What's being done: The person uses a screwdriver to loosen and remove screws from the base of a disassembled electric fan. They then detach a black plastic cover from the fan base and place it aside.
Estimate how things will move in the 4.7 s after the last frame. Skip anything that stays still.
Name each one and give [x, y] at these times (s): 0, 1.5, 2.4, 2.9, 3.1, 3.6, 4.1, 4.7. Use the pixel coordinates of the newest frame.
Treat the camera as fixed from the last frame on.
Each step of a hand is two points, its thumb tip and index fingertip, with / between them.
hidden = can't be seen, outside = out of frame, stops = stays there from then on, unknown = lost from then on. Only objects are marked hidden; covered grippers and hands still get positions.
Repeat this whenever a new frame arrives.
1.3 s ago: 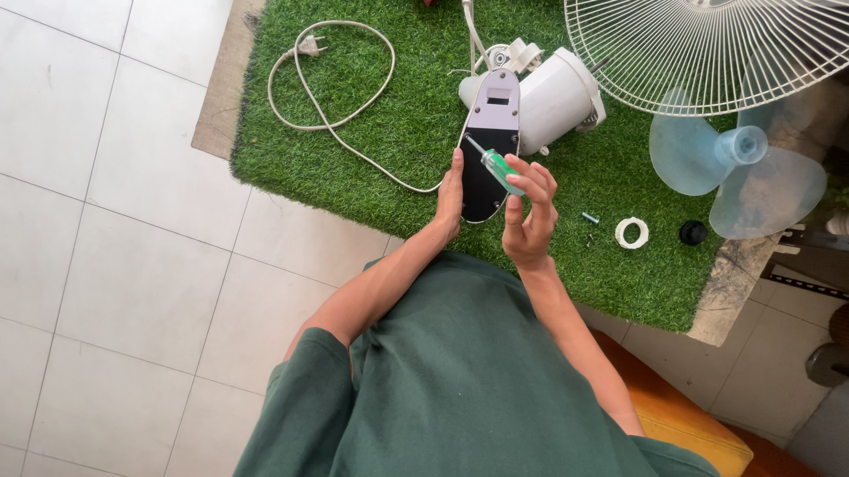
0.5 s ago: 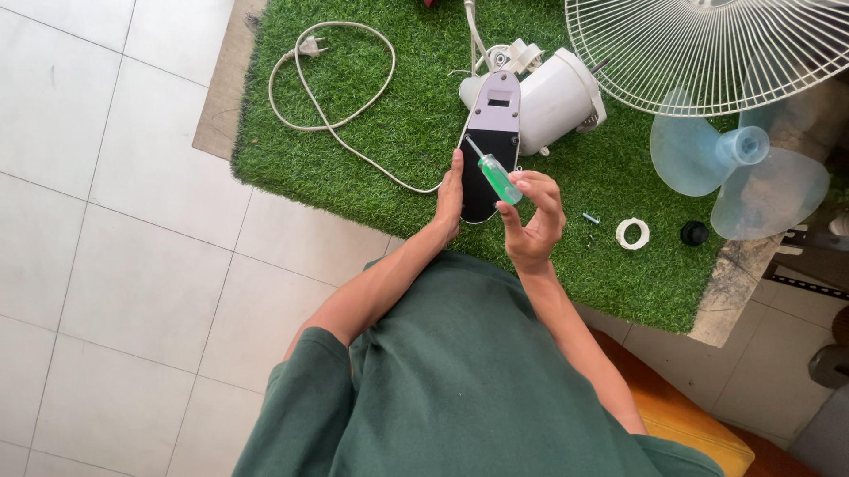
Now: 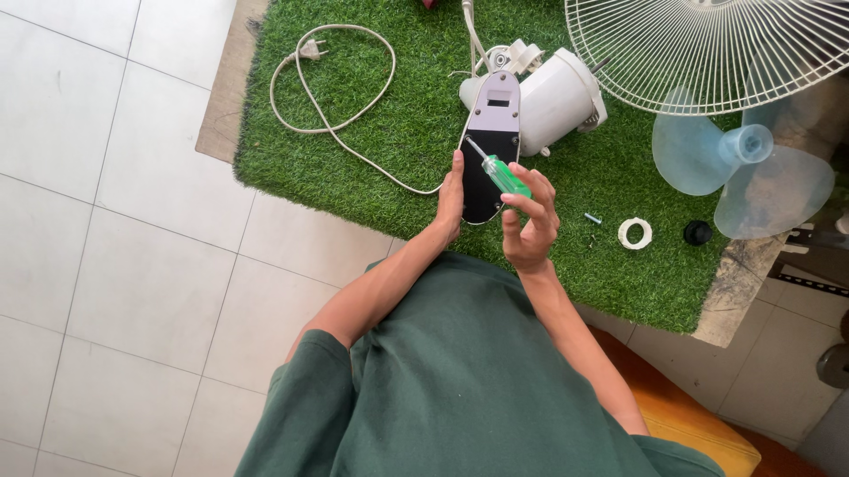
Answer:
green-handled screwdriver: [497, 171] [497, 170] [489, 175] [503, 165] [504, 167] [490, 174] [484, 182] [491, 179]
right hand: [503, 209]/[505, 195] [514, 201]/[517, 187] [491, 207]/[508, 192] [527, 190]/[526, 172] [505, 203]/[523, 181] [502, 200]/[511, 189] [478, 220]/[492, 207] [501, 210]/[503, 197]

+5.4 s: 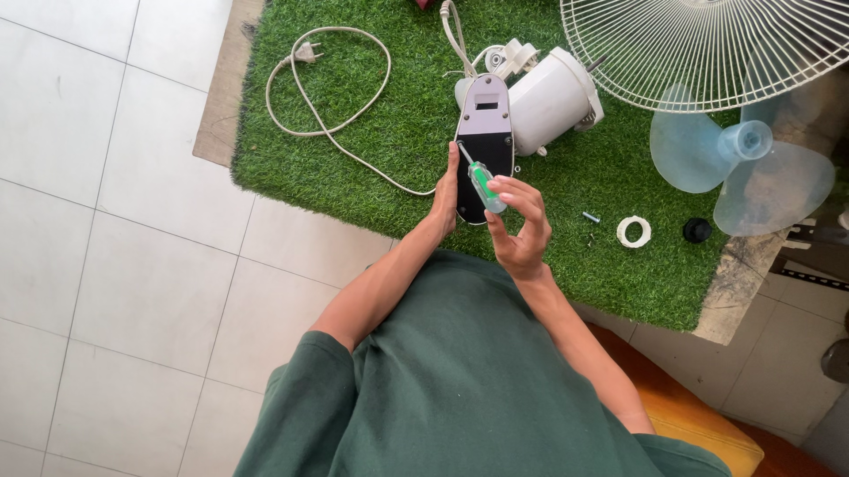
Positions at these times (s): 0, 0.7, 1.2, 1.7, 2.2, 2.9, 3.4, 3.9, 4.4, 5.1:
green-handled screwdriver: [480, 178] [487, 176] [487, 173] [492, 174] stops
right hand: [484, 213]/[502, 197] [488, 209]/[498, 201] [494, 208]/[501, 205] [499, 205]/[508, 191] [508, 205]/[509, 182] [497, 206]/[510, 191] [507, 211]/[515, 191] [493, 212]/[519, 193] [500, 212]/[516, 191] [495, 207]/[502, 190]

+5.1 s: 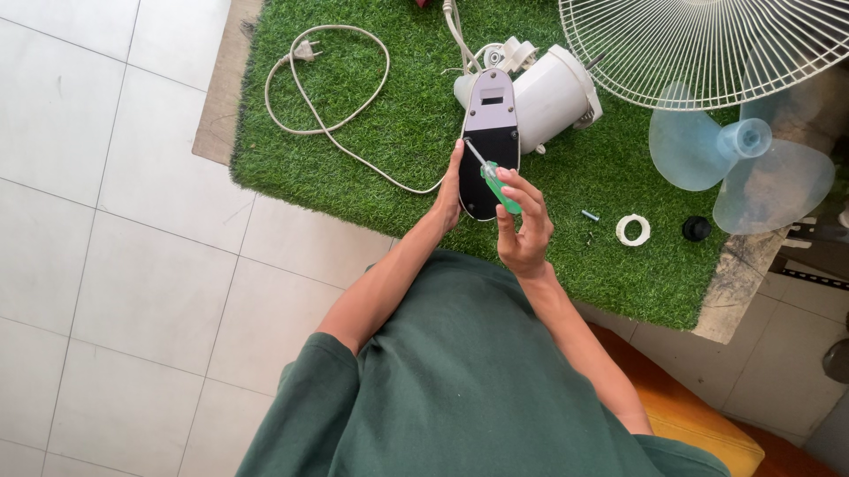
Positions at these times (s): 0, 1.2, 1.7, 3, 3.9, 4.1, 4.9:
green-handled screwdriver: [494, 176] [528, 178] [541, 170] [541, 170] [534, 170] stops
left hand: [456, 143]/[487, 151] [469, 154]/[469, 160] stops
right hand: [496, 205]/[503, 188] [534, 206]/[548, 194] [548, 197]/[561, 189] [548, 194]/[560, 187] [528, 195]/[546, 178] [535, 191]/[550, 175] [524, 195]/[539, 184]

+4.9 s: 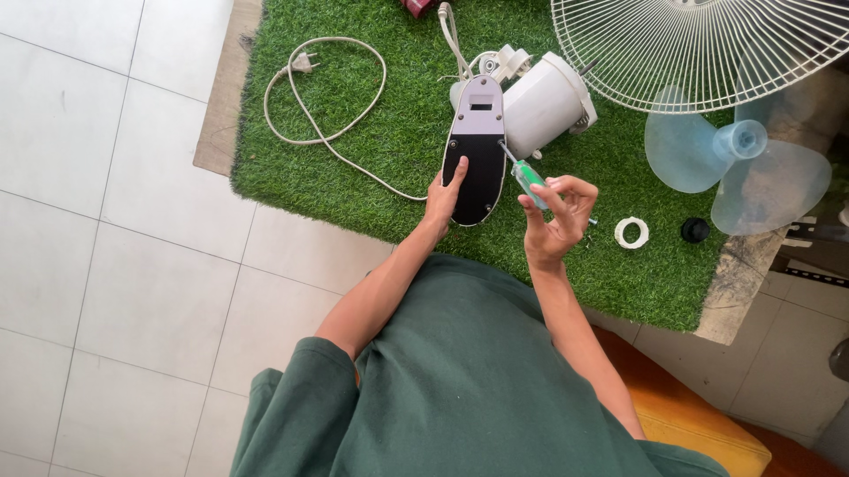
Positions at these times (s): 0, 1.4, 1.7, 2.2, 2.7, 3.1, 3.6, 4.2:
green-handled screwdriver: [525, 175] [533, 168] [535, 171] [532, 173] [525, 176] [531, 172] [528, 175] [541, 167]
right hand: [517, 199]/[531, 188] [549, 197]/[548, 179] [537, 197]/[556, 188] [542, 201]/[547, 189] [518, 202]/[529, 195] [542, 202]/[547, 185] [524, 204]/[541, 192] [556, 200]/[573, 174]

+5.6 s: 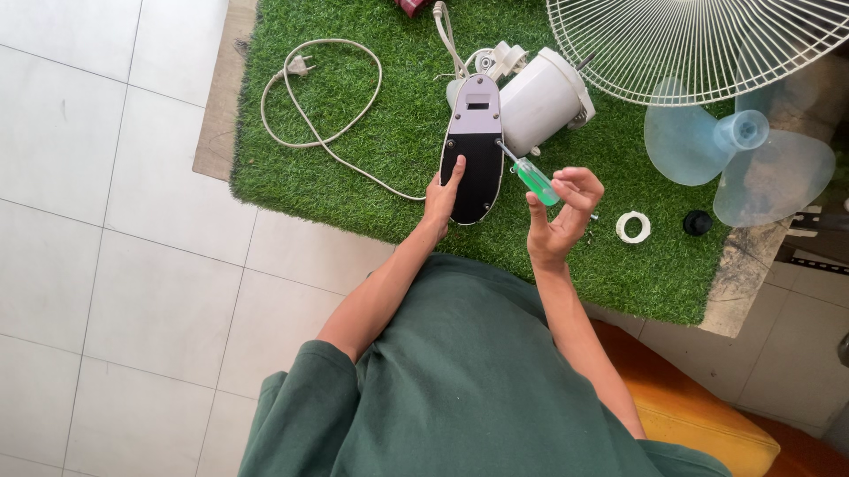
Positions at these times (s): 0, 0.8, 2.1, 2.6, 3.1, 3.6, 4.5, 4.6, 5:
right hand: [527, 197]/[554, 187] [541, 189]/[555, 184] [548, 195]/[564, 182] [532, 193]/[549, 184] [543, 193]/[550, 185] [540, 193]/[559, 182] [542, 194]/[562, 181] [543, 194]/[560, 179] [530, 194]/[547, 183]

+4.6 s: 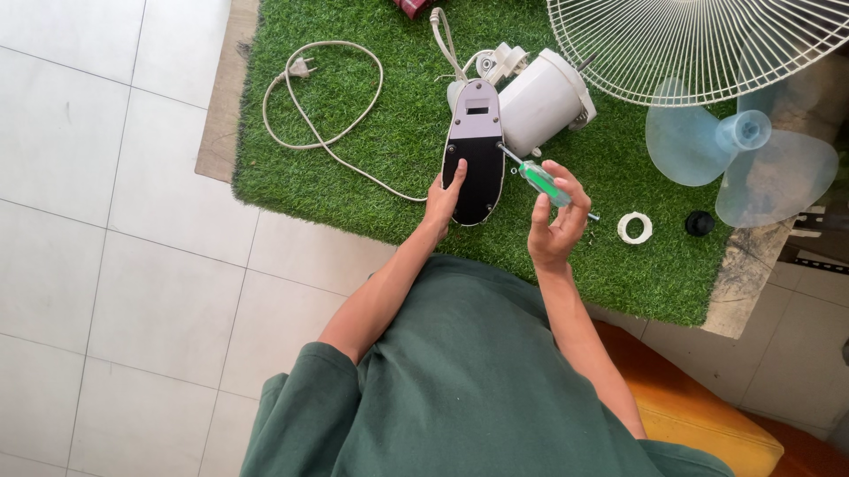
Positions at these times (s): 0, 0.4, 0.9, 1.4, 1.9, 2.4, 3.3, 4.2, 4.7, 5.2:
green-handled screwdriver: [533, 175] [533, 180] [531, 176] [535, 174] [539, 171] [497, 159] [491, 161] [476, 161] [472, 159] [485, 158]
right hand: [541, 195]/[557, 180] [528, 196]/[545, 184] [528, 196]/[556, 180] [544, 196]/[561, 180] [549, 196]/[568, 182] [507, 187]/[523, 173] [500, 188]/[514, 176] [472, 192]/[492, 162] [475, 189]/[485, 172] [485, 184]/[497, 172]

